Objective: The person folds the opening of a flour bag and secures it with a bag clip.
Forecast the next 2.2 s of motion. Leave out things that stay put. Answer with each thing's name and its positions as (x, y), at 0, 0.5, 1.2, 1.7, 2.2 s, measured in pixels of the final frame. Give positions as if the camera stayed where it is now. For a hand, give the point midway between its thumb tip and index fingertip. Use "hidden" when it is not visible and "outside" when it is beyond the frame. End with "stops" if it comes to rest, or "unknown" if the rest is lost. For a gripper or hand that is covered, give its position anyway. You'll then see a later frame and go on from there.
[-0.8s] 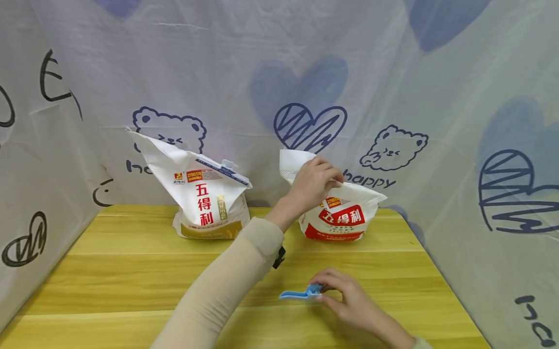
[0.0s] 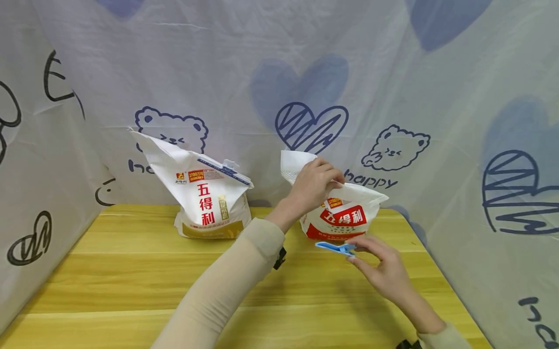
light blue bag clip: (337, 248) (354, 219) (381, 185) (374, 181) (363, 183)
right hand: (342, 246) (359, 221) (383, 191) (380, 185) (372, 187)

